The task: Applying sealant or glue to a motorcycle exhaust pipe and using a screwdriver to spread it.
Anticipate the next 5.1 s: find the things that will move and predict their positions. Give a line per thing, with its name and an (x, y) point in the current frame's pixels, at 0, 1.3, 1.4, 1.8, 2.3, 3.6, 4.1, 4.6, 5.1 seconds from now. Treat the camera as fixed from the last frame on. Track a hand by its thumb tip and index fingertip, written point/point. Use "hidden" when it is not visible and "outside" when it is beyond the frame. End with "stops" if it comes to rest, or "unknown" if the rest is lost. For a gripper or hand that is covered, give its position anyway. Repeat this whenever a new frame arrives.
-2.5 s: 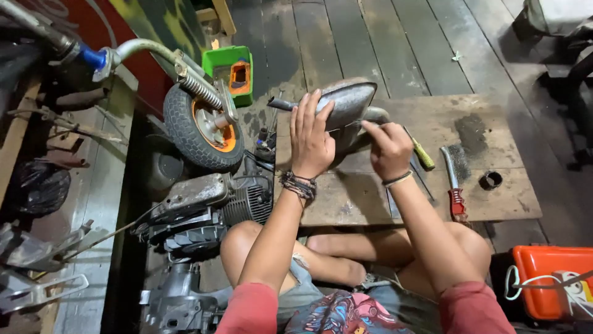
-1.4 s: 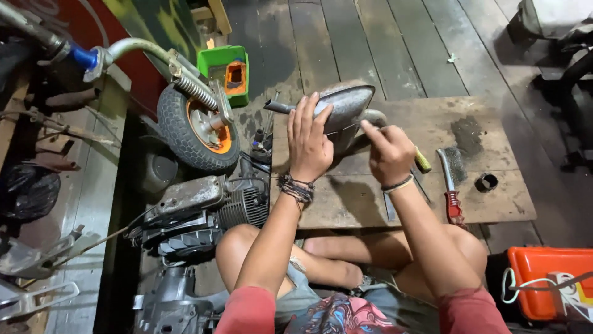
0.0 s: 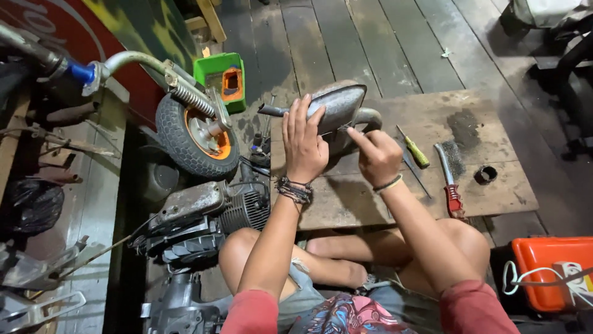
small dark scraping tool: (347, 128) (348, 128) (357, 132) (353, 121) (359, 112) (349, 139) (350, 141) stops
left hand: (316, 137)/(325, 106) (317, 139)/(326, 107) (317, 138)/(324, 106) (319, 138)/(325, 107) (317, 137)/(325, 105) (320, 141)/(320, 107) (331, 161)/(303, 104) (324, 171)/(312, 108) (323, 164)/(309, 109)
right hand: (365, 137)/(350, 131) (366, 136)/(350, 128) (375, 140)/(360, 132) (372, 133)/(354, 121) (376, 129)/(360, 111) (359, 150)/(351, 140) (359, 154)/(351, 141) (358, 157)/(351, 145) (355, 157)/(349, 144)

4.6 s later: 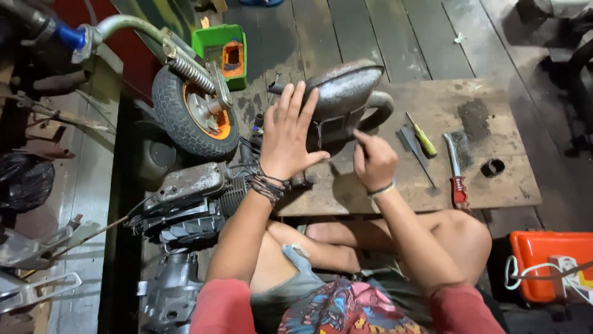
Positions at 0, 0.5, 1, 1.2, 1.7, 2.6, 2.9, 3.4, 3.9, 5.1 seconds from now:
small dark scraping tool: (352, 131) (351, 130) (339, 130) (334, 107) (328, 109) (333, 136) (321, 130) (321, 129) (320, 132) (331, 120)
right hand: (361, 144)/(354, 131) (358, 144)/(353, 130) (348, 144)/(342, 131) (341, 125)/(336, 108) (338, 129)/(330, 109) (344, 151)/(336, 137) (332, 146)/(324, 131) (331, 145)/(324, 130) (333, 148)/(323, 134) (343, 136)/(333, 121)

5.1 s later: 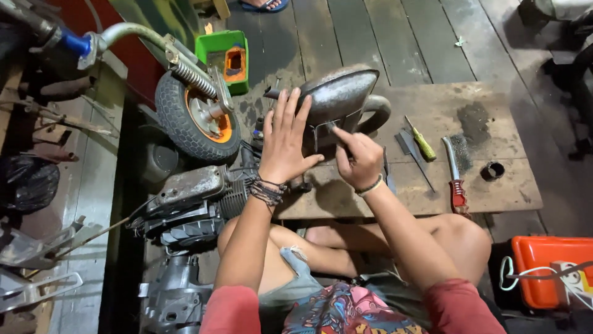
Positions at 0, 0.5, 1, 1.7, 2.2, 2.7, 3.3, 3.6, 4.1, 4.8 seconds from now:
small dark scraping tool: (331, 127) (333, 126) (327, 129) (321, 147) (323, 142) (324, 145) (334, 141) (325, 150) (324, 160) (356, 113)
left hand: (319, 157)/(310, 96) (319, 156)/(307, 96) (319, 156)/(308, 95) (319, 157)/(309, 97) (318, 156)/(308, 96) (319, 157)/(309, 96) (319, 156)/(309, 97) (319, 156)/(307, 96) (319, 159)/(308, 100) (313, 138)/(308, 140)
right hand: (343, 142)/(333, 128) (345, 140)/(337, 126) (337, 144)/(331, 131) (331, 156)/(325, 148) (335, 149)/(328, 143) (338, 150)/(332, 144) (348, 145)/(345, 138) (332, 154)/(330, 147) (335, 161)/(333, 157) (367, 119)/(364, 113)

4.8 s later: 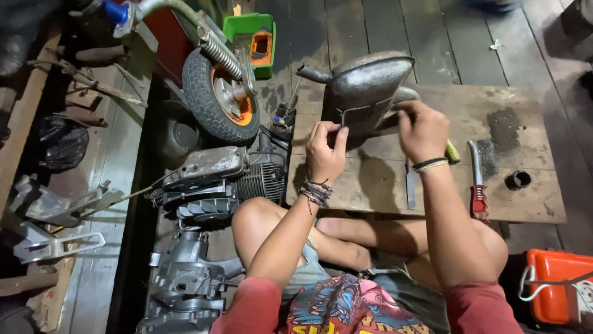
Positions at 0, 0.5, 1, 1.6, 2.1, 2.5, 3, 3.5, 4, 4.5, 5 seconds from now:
small dark scraping tool: (392, 108) (400, 104) (383, 109) (383, 106) (411, 100) (396, 105) (377, 128) (328, 136) (347, 115) (338, 117) (335, 116)
left hand: (346, 129)/(340, 130) (348, 132)/(341, 134) (348, 133)/(342, 135) (346, 133)/(340, 135) (346, 132)/(340, 134) (347, 134)/(340, 135) (346, 138)/(339, 133) (329, 138)/(339, 145) (333, 121)/(332, 122) (325, 121)/(317, 124) (318, 118)/(315, 122)
right hand: (403, 115)/(400, 108) (410, 110)/(407, 104) (396, 114)/(392, 108) (398, 110)/(394, 105) (422, 105)/(424, 98) (405, 111)/(404, 105) (394, 137)/(394, 127) (353, 139)/(360, 129) (377, 76)/(377, 53) (370, 78)/(371, 59) (372, 77)/(373, 58)

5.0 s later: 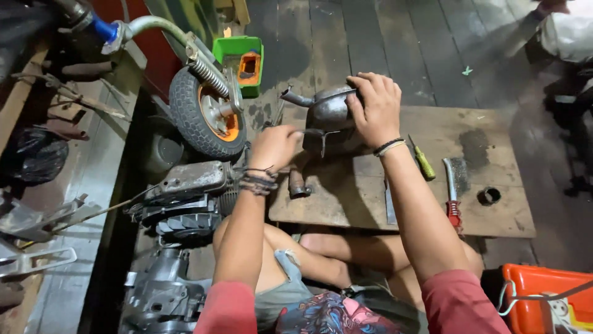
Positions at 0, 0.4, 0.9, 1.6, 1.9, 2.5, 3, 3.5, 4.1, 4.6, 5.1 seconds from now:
small dark scraping tool: (314, 133) (316, 133) (323, 132) (319, 131) (307, 129) (313, 134) (320, 133) (298, 127) (301, 135) stops
left hand: (297, 135)/(295, 138) (302, 137)/(303, 141) (307, 138)/(306, 144) (304, 138)/(305, 138) (294, 135)/(293, 133) (298, 143)/(298, 138) (304, 141)/(305, 139) (290, 135)/(290, 132) (295, 146)/(296, 151) (295, 152)/(298, 161) (296, 151)/(300, 160)

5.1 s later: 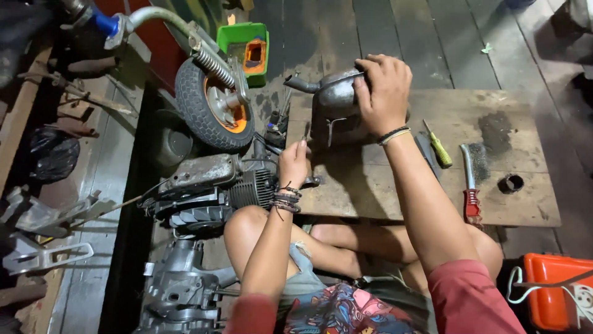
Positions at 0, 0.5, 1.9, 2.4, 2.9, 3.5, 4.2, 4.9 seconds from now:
small dark scraping tool: (307, 132) (307, 132) (312, 120) (310, 122) (311, 122) (308, 127) (306, 105) (309, 127)
left hand: (302, 144)/(306, 152) (303, 145)/(308, 154) (309, 128)/(311, 141) (306, 132)/(309, 144) (309, 132)/(310, 139) (304, 139)/(309, 154) (304, 119)/(310, 134) (305, 139)/(307, 144)

